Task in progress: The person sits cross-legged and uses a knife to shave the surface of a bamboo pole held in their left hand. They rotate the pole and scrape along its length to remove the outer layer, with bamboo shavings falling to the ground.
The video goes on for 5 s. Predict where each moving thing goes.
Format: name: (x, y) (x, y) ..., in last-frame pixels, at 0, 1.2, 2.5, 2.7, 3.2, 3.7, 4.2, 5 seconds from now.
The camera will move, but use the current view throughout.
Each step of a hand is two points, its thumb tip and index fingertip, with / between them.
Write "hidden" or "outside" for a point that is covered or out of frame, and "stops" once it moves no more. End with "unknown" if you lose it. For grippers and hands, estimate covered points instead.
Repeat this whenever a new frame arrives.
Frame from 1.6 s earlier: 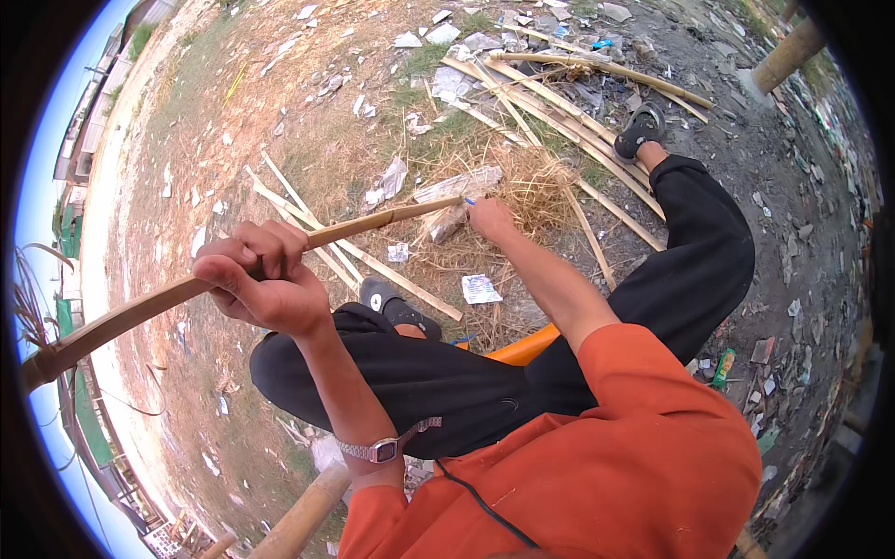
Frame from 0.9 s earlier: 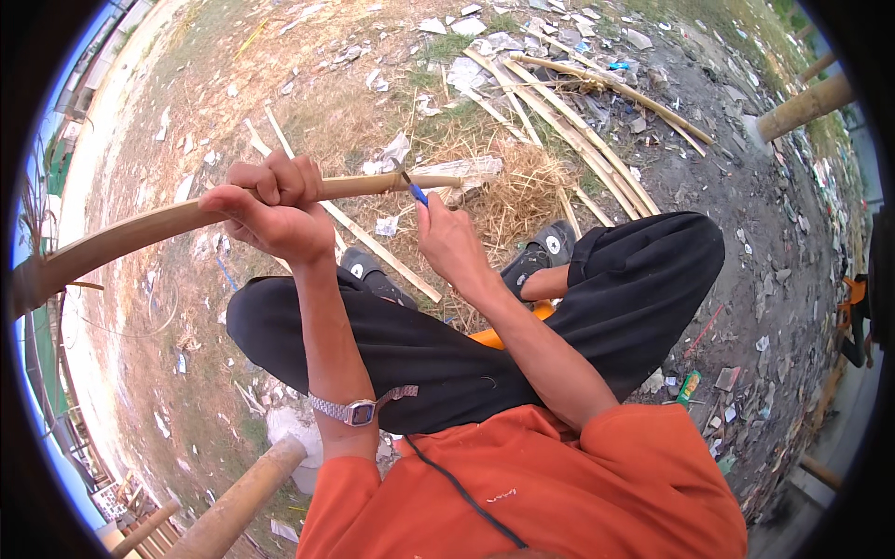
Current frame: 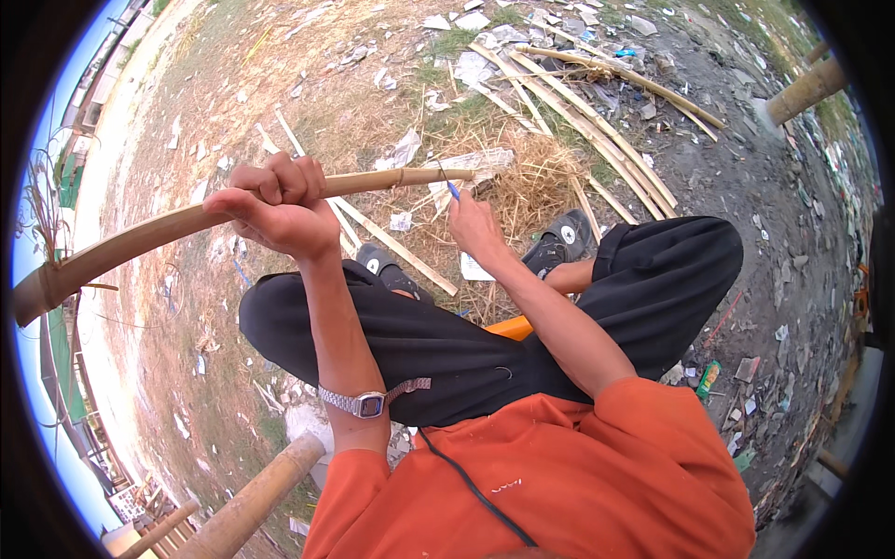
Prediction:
long split bamboo pole: (336, 184) (351, 171) (358, 175) (354, 168) (356, 177) (336, 173) (344, 193) (331, 190)
blue-handled knife: (453, 190) (503, 207) (476, 182) (487, 177) (481, 186) (471, 163) (431, 184) (458, 193)
left hand: (208, 208)/(270, 206) (207, 207)/(279, 194) (226, 214)/(297, 197) (220, 203)/(292, 188) (221, 217)/(295, 196) (203, 200)/(272, 185) (210, 222)/(281, 205) (200, 217)/(268, 203)
right hand: (458, 207)/(466, 208) (503, 208)/(508, 211) (486, 191)/(490, 192) (486, 182)/(490, 187) (486, 196)/(493, 199) (473, 171)/(477, 182) (438, 200)/(448, 200) (458, 204)/(466, 207)

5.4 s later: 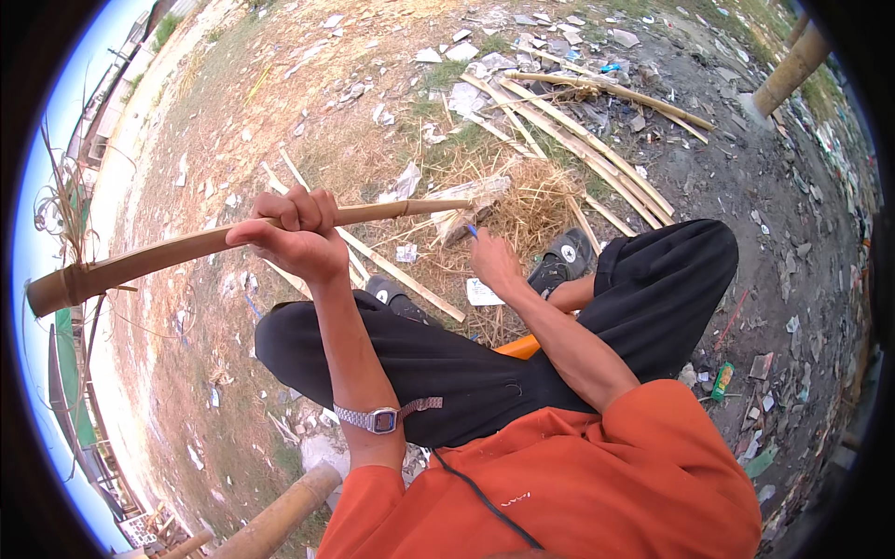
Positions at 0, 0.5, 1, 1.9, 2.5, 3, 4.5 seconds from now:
blue-handled knife: (473, 231) (466, 210) (482, 216) (489, 204) (434, 194) (438, 222) (448, 212)
right hand: (478, 243)/(483, 239) (472, 226)/(479, 226) (482, 227)/(489, 229) (503, 210)/(503, 204) (443, 205)/(453, 212) (442, 237)/(450, 236) (461, 233)/(466, 229)

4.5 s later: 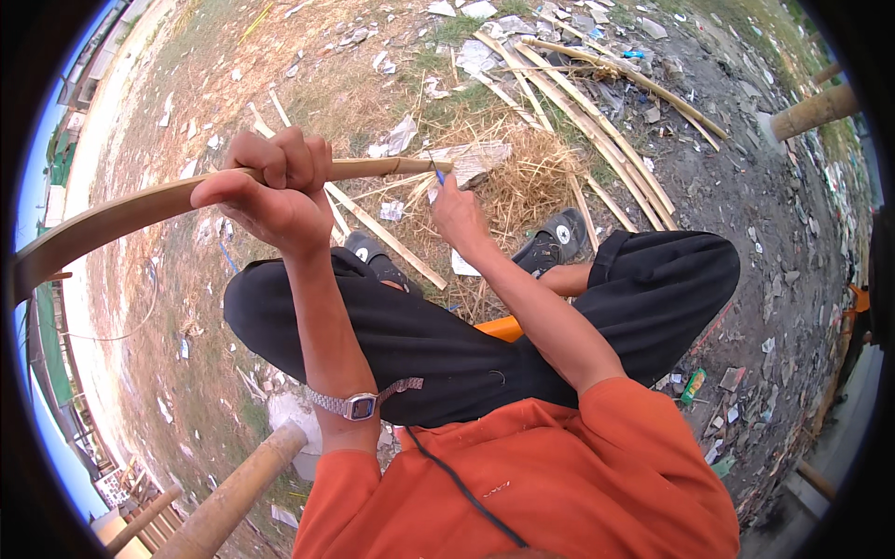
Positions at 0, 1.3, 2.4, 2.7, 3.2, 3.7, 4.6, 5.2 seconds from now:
long split bamboo pole: (341, 169) (343, 158) (334, 146) (320, 155) (339, 174) (366, 178) (348, 173) (361, 165)
blue-handled knife: (441, 176) (458, 180) (467, 178) (478, 168) (434, 186) (447, 178) (480, 201) (434, 187)
left hand: (186, 208)/(269, 186) (170, 230)/(257, 189) (171, 207)/(254, 182) (171, 188)/(247, 183) (185, 211)/(270, 190) (206, 219)/(292, 194) (197, 201)/(281, 183) (196, 205)/(284, 178)
right hand: (452, 200)/(457, 196) (456, 191)/(462, 193) (480, 186)/(481, 182) (486, 171)/(489, 164) (438, 199)/(445, 199) (450, 204)/(457, 205) (479, 209)/(486, 202) (441, 203)/(447, 202)

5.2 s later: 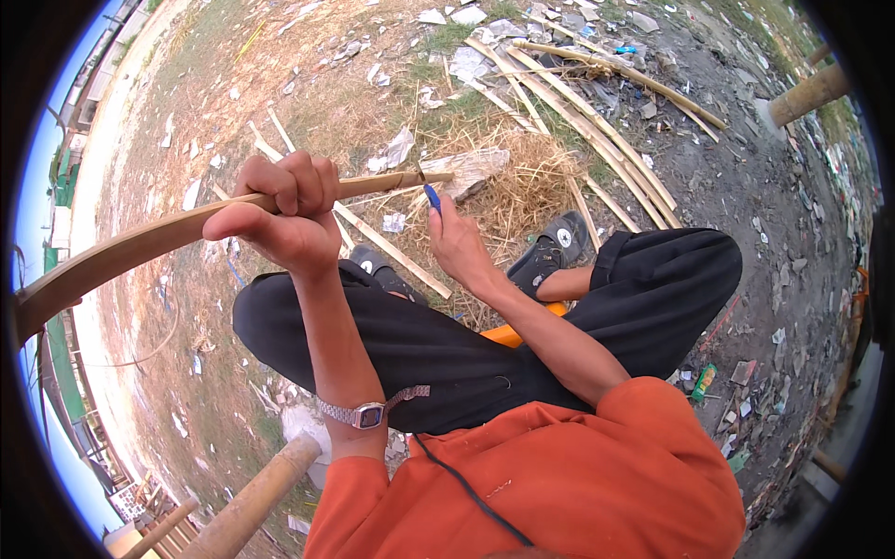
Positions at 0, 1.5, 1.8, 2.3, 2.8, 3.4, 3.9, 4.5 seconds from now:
long split bamboo pole: (348, 187) (348, 179) (311, 184) (342, 178) (329, 180) (327, 186) stops
blue-handled knife: (432, 197) (463, 205) (481, 179) (458, 181) (485, 175) (430, 166) (417, 190) (481, 190)
left hand: (194, 235)/(277, 203) (184, 238)/(269, 201) (164, 237)/(241, 207) (181, 241)/(267, 202) (176, 222)/(254, 205) (183, 234)/(260, 208) (173, 253)/(251, 216) (181, 229)/(260, 201)
right hand: (439, 213)/(446, 211) (467, 212)/(474, 210) (477, 187)/(483, 191) (462, 190)/(467, 191) (497, 179)/(499, 176) (438, 184)/(445, 187) (422, 206)/(434, 207) (487, 215)/(491, 211)

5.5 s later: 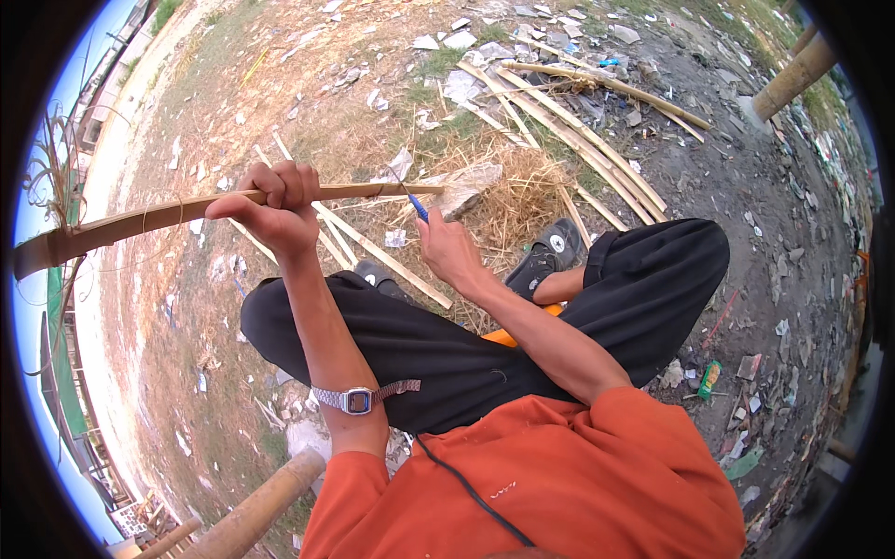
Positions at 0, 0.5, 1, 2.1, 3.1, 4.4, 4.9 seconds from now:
long split bamboo pole: (329, 193) (342, 189) (349, 189) (339, 180) (330, 184) (331, 171) (322, 174)
blue-handled knife: (418, 208) (427, 205) (418, 210) (413, 200) (424, 206) (447, 205) (434, 196)
right hand: (422, 223)/(435, 224) (427, 218)/(439, 223) (422, 222)/(436, 225) (427, 215)/(435, 227) (426, 215)/(436, 223) (446, 210)/(453, 223) (439, 205)/(444, 216)

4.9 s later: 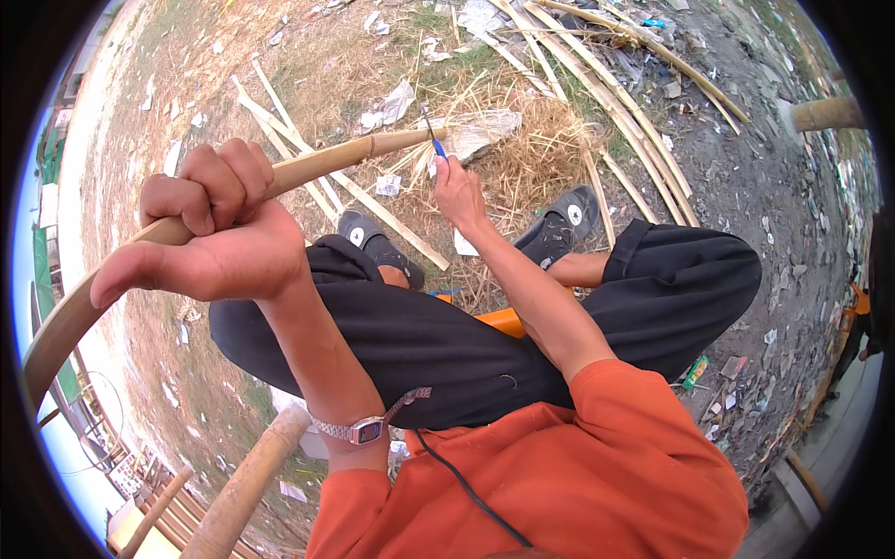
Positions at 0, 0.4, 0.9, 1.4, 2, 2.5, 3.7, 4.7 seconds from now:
long split bamboo pole: (285, 175) (288, 175) (264, 159) (244, 175) (289, 175) (292, 168) (313, 168) (300, 180)
blue-handled knife: (439, 148) (462, 159) (460, 130) (384, 135) (420, 155) (442, 155) (419, 155) (461, 205)
left hand: (103, 316)/(197, 234) (101, 312)/(194, 234) (87, 261)/(181, 181) (103, 256)/(166, 185) (116, 288)/(196, 205) (113, 287)/(199, 218) (115, 326)/(206, 225) (120, 316)/(220, 213)
right hand: (444, 161)/(448, 173) (463, 165)/(468, 174) (463, 142)/(470, 159) (397, 160)/(411, 173) (428, 172)/(437, 185) (434, 173)/(445, 186) (427, 170)/(438, 190) (461, 189)/(472, 203)

